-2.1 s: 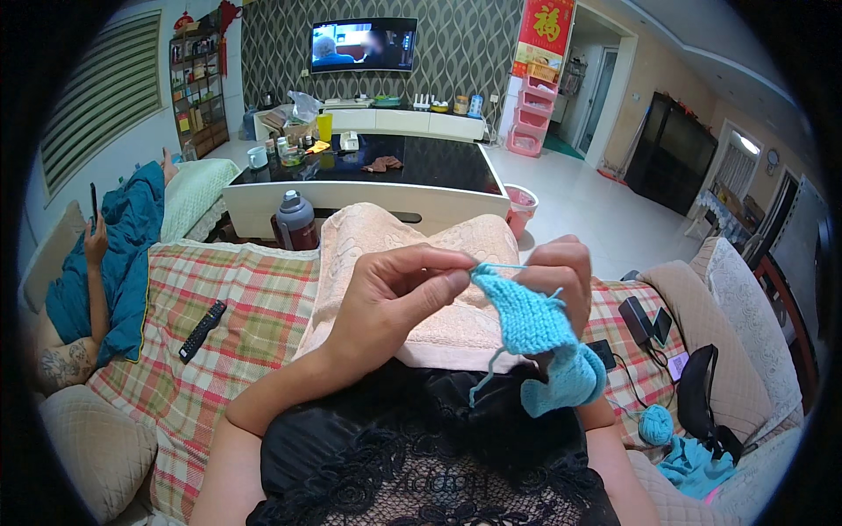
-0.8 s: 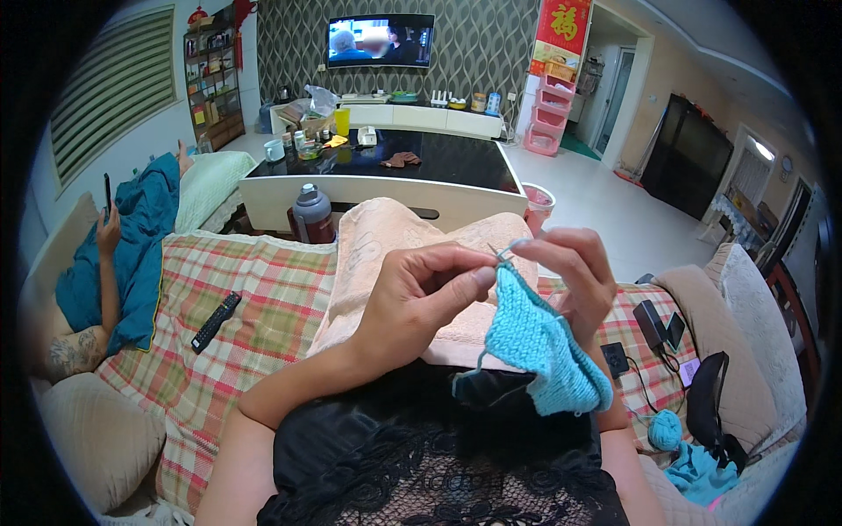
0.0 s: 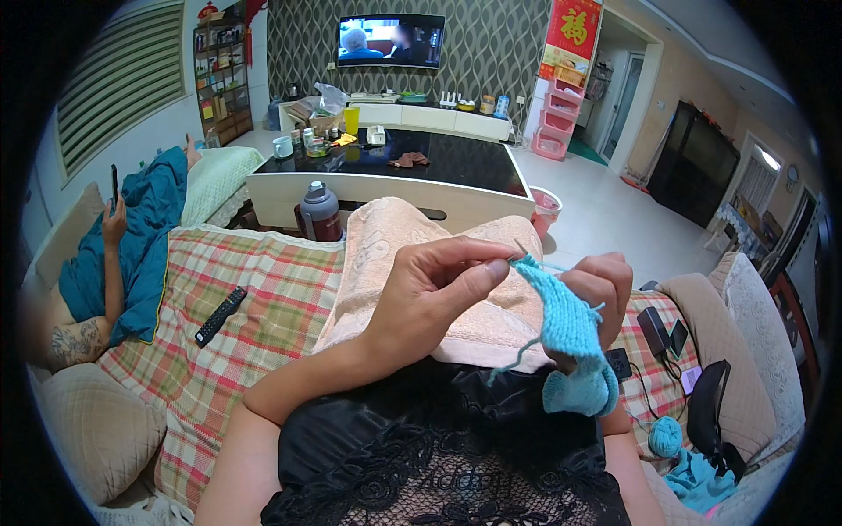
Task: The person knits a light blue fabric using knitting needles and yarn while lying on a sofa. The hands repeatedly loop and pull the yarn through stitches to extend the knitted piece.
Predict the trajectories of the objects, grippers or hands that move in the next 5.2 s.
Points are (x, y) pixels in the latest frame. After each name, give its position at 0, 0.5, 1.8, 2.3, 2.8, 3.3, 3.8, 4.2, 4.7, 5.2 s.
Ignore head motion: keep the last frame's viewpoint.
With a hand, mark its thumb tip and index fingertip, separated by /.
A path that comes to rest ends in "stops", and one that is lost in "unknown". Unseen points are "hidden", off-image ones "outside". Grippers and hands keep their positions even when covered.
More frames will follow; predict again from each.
light blue knitted fabric: (572, 334) (568, 344) (565, 338) (563, 344) (564, 346) (554, 348) (561, 341) (570, 340) (546, 349) (519, 353)
metal knitting needle: (542, 268) (535, 289) (539, 278) (531, 286) (534, 284) (534, 283) (537, 282) (536, 282) (537, 274) (517, 282)
left hand: (500, 271)/(518, 253) (490, 269)/(512, 249) (493, 267)/(507, 250) (490, 261)/(504, 247) (487, 264)/(501, 252) (497, 290)/(512, 271) (492, 279)/(505, 259) (490, 266)/(504, 250) (493, 282)/(510, 278) (511, 291)/(510, 301)
right hand: (525, 294)/(558, 280) (515, 313)/(542, 294) (521, 300)/(550, 286) (518, 307)/(542, 291) (519, 303)/(545, 295) (522, 288)/(551, 275) (522, 300)/(543, 268) (521, 305)/(537, 274) (520, 315)/(535, 299) (517, 314)/(530, 309)

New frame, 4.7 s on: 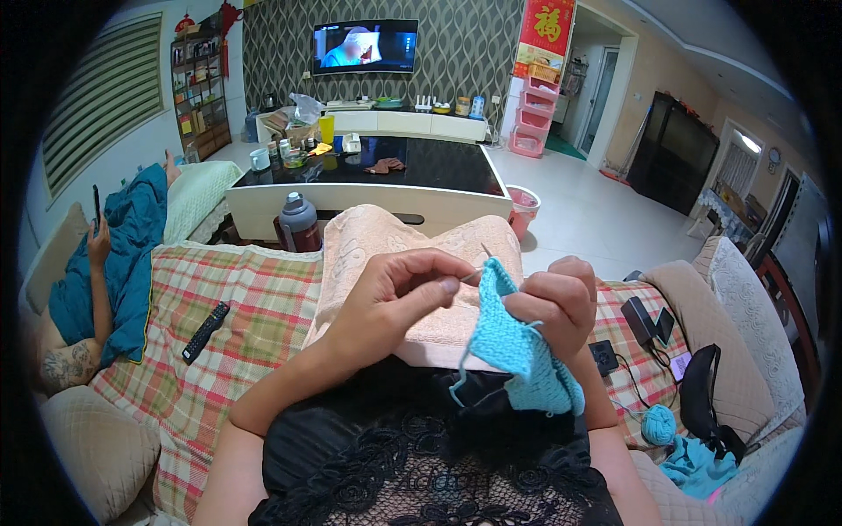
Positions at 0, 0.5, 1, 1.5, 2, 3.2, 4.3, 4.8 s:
light blue knitted fabric: (516, 347) (489, 353) (500, 338) (488, 326) (494, 322) (466, 195) (453, 260) (451, 268)
metal knitting needle: (501, 274) (482, 282) (481, 273) (484, 269) (487, 252) (494, 200) (472, 230) (470, 237)
left hand: (456, 284)/(475, 279) (475, 292)/(477, 302) (471, 302)/(466, 306) (462, 276)/(463, 271) (461, 290)/(455, 281) (443, 243)/(455, 208) (429, 250)/(430, 238) (431, 257)/(430, 246)
right hand: (488, 315)/(500, 298) (485, 314)/(496, 308) (495, 289)/(508, 283) (496, 274)/(501, 256) (496, 269)/(502, 266) (490, 203)/(479, 209) (568, 253)/(552, 245) (503, 262)/(494, 247)

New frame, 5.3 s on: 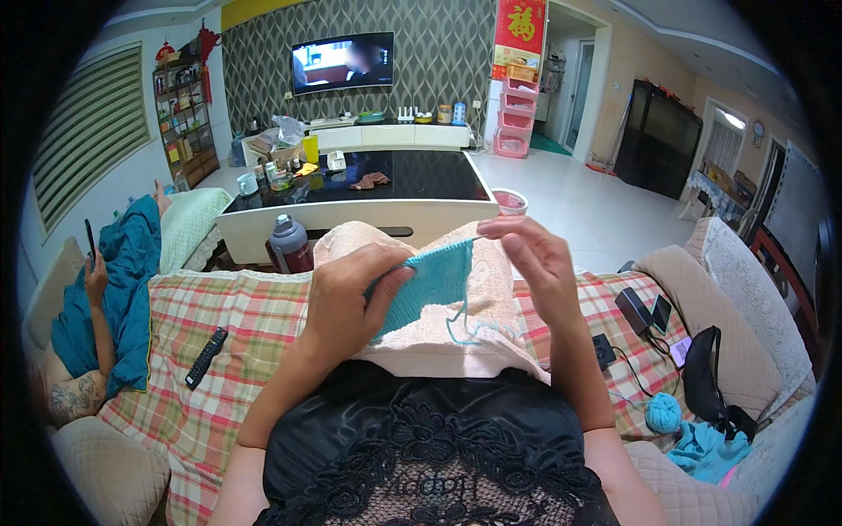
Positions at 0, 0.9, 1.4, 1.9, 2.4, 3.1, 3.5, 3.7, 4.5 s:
light blue knitted fabric: (428, 280) (430, 282) (442, 209) (428, 195) (461, 243) (456, 340) (449, 344) (460, 347) (466, 352)
metal knitting needle: (441, 249) (441, 251) (458, 188) (457, 173) (450, 194) (452, 300) (433, 294) (444, 300) (461, 304)
left hand: (407, 272)/(406, 261) (411, 272)/(410, 259) (421, 260)/(425, 209) (452, 298)/(470, 230) (401, 232)/(388, 193) (423, 277)/(441, 293) (407, 274)/(432, 291) (416, 283)/(440, 300) (430, 282)/(456, 298)
right hand: (504, 237)/(487, 240) (477, 252)/(478, 242) (439, 247)/(431, 222) (466, 204)/(454, 203) (480, 222)/(472, 218) (463, 308)/(433, 266) (544, 270)/(530, 289) (576, 224)/(568, 247) (483, 308)/(496, 310)

